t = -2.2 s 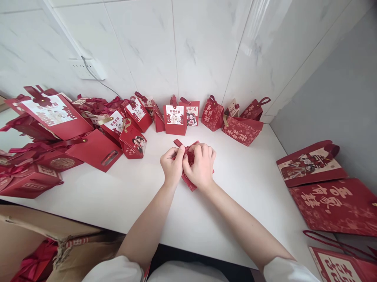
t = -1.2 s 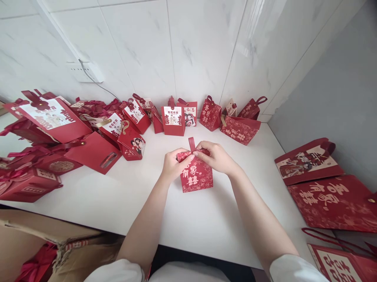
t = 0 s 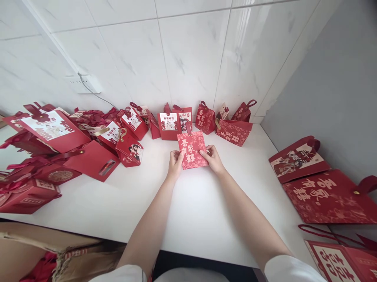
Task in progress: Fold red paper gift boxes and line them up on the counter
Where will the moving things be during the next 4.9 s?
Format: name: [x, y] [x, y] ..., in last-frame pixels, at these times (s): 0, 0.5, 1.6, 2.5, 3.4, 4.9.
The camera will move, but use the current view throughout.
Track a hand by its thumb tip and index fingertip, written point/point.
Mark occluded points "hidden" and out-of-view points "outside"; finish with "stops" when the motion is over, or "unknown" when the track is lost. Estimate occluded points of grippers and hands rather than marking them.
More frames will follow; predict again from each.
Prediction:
left hand: [183, 152]/[180, 152] [181, 153]/[187, 155] [190, 159]/[184, 145] [185, 156]/[186, 158] [189, 157]/[185, 142] [186, 165]/[185, 167]
right hand: [201, 151]/[207, 149] [202, 150]/[200, 154] [197, 157]/[197, 148] [196, 158]/[199, 146] [197, 157]/[199, 148] [194, 162]/[195, 163]

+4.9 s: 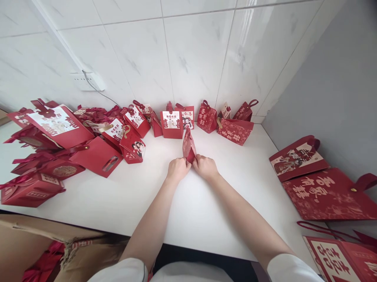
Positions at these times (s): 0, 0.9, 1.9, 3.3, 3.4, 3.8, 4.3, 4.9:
red floral gift box with red strap: [189, 147] [190, 148] [192, 145] [193, 146] [193, 146] [193, 147] [191, 161] [191, 162]
left hand: [187, 162]/[186, 165] [185, 164]/[184, 167] [181, 150]/[181, 150] [182, 150]/[183, 152] [183, 150]/[183, 152] [182, 151]/[180, 146] [187, 155]/[187, 146] [186, 152]/[188, 150]
right hand: [196, 159]/[197, 160] [195, 163]/[197, 163] [205, 148]/[203, 150] [206, 146]/[204, 151] [206, 146]/[204, 151] [206, 148]/[205, 148] [199, 159]/[196, 149] [199, 159]/[195, 148]

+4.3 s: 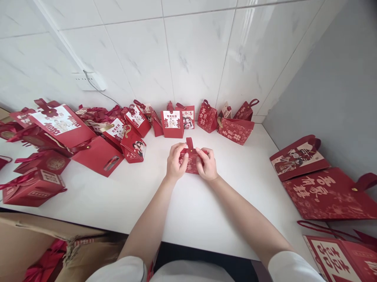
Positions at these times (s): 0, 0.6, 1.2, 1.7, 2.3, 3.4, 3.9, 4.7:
red floral gift box with red strap: [191, 161] [191, 162] [191, 161] [192, 147] [192, 147] [198, 152] [194, 147] [198, 155]
left hand: [187, 155]/[187, 145] [187, 152]/[188, 149] [186, 150]/[187, 148] [179, 148]/[184, 149] [179, 148]/[183, 148] [187, 151]/[190, 144] unknown
right hand: [199, 158]/[196, 148] [199, 158]/[196, 148] [198, 157]/[195, 147] [200, 150]/[204, 140] [201, 149]/[199, 146] [207, 147]/[209, 140] [189, 169]/[192, 148] [224, 142]/[210, 142]

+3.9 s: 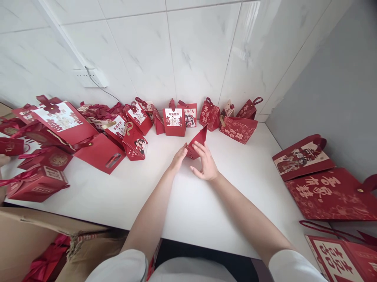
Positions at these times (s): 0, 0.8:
red floral gift box with red strap: [197, 145] [200, 153]
right hand: [191, 167]/[195, 146] [226, 141]/[212, 140]

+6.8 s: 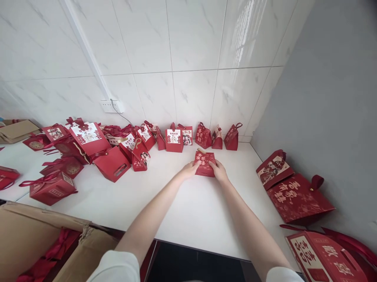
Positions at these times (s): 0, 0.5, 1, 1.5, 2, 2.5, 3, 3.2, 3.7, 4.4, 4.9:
red floral gift box with gold strap: [204, 164] [193, 161] [194, 177] [190, 180] [190, 179] [190, 178] [192, 175] stops
left hand: [201, 160]/[199, 162] [186, 160]/[185, 153] [193, 165]/[189, 156] [192, 163]/[192, 164] [190, 163]/[190, 166] [190, 163]/[188, 168] [191, 160]/[192, 165] [192, 161]/[190, 169] [192, 161]/[188, 170] [193, 162]/[191, 167] [193, 163]/[190, 168]
right hand: [209, 161]/[209, 159] [202, 171]/[205, 158] [206, 163]/[201, 165] [197, 173]/[195, 166] [198, 173]/[194, 166] [197, 174]/[190, 167] [195, 172]/[192, 162] stops

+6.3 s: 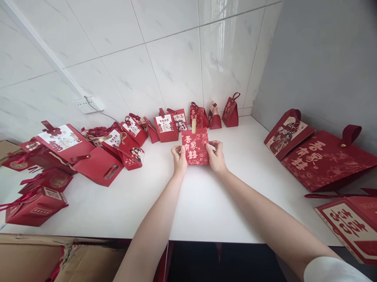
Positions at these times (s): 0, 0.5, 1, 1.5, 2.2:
left hand: [183, 146]/[183, 145] [185, 146]/[190, 146] [187, 153]/[191, 150] [188, 158]/[191, 154] [188, 159]/[191, 153]
right hand: [208, 145]/[209, 144] [207, 145]/[205, 153] stops

